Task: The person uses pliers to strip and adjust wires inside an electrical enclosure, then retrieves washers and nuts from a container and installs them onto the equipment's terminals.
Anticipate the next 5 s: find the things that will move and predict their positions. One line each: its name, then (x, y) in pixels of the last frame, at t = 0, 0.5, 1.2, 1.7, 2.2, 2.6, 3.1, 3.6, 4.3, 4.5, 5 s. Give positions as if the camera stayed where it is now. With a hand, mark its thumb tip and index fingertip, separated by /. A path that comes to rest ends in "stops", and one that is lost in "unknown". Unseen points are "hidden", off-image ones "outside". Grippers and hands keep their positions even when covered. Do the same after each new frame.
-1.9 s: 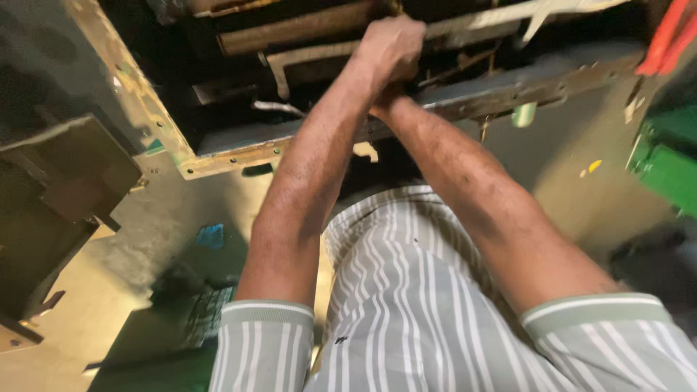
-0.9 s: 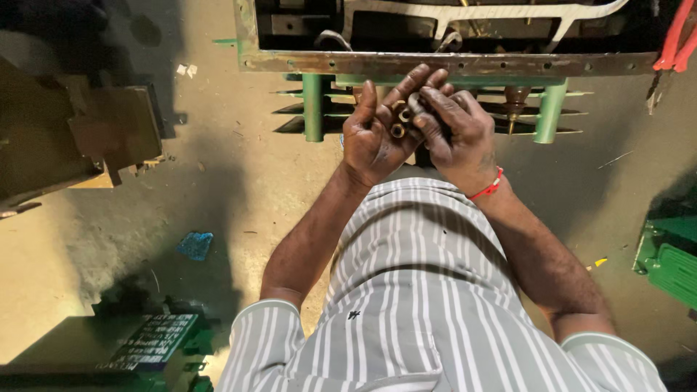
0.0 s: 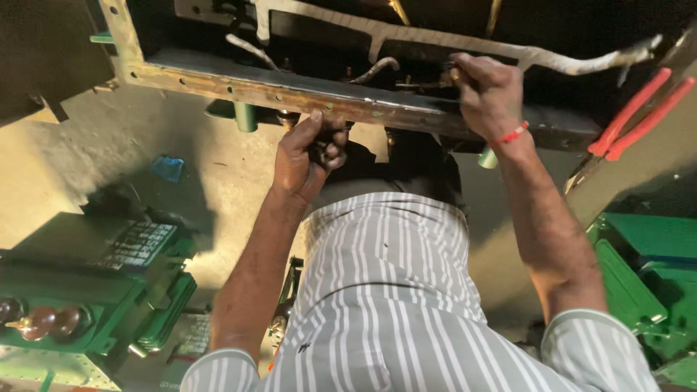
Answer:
handful of brass nuts and washers: (323, 147) (318, 167) (316, 137) (351, 117) (330, 150) (279, 193) (274, 184) (299, 146) (257, 168) (259, 168) (239, 172)
brass hex nut: hidden hidden hidden hidden (329, 164) (284, 218) (277, 206) (305, 175) hidden hidden hidden
left hand: (308, 109)/(337, 120) (308, 134)/(331, 149) (290, 116)/(325, 126) (302, 94)/(353, 73) (283, 130)/(341, 106) (224, 182)/(296, 146) (221, 164)/(274, 144) (227, 142)/(301, 100) (215, 157)/(247, 141) (219, 161)/(248, 146) (207, 163)/(234, 152)
right hand: (457, 74)/(452, 56) (443, 101)/(431, 87) (438, 92)/(417, 81) (443, 99)/(445, 69) (345, 164)/(342, 142) (304, 206)/(290, 198) (284, 219)/(273, 212) (312, 175)/(302, 168) (427, 68)/(437, 52) (425, 69)/(435, 54) (426, 68)/(445, 50)

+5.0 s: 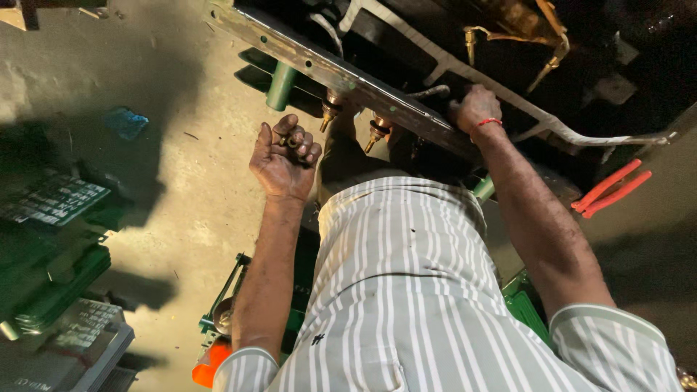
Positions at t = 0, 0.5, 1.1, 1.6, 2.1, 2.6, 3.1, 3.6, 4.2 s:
handful of brass nuts and washers: (289, 143) (305, 150) (312, 137) (316, 136) (314, 136) (318, 133) (319, 130) (325, 127) (327, 123)
left hand: (259, 125)/(291, 122) (279, 122)/(303, 121) (290, 112)/(317, 113) (295, 108)/(323, 111) (294, 112)/(321, 116) (298, 107)/(327, 112) (300, 106)/(330, 111) (306, 99)/(338, 105) (308, 96)/(340, 101)
right hand: (450, 106)/(468, 96) (451, 94)/(468, 89) (450, 81)/(456, 82) (451, 75)/(459, 77) (448, 74)/(457, 78) (448, 75)/(458, 81) (448, 79)/(460, 87) (447, 83)/(460, 94) (450, 77)/(458, 86)

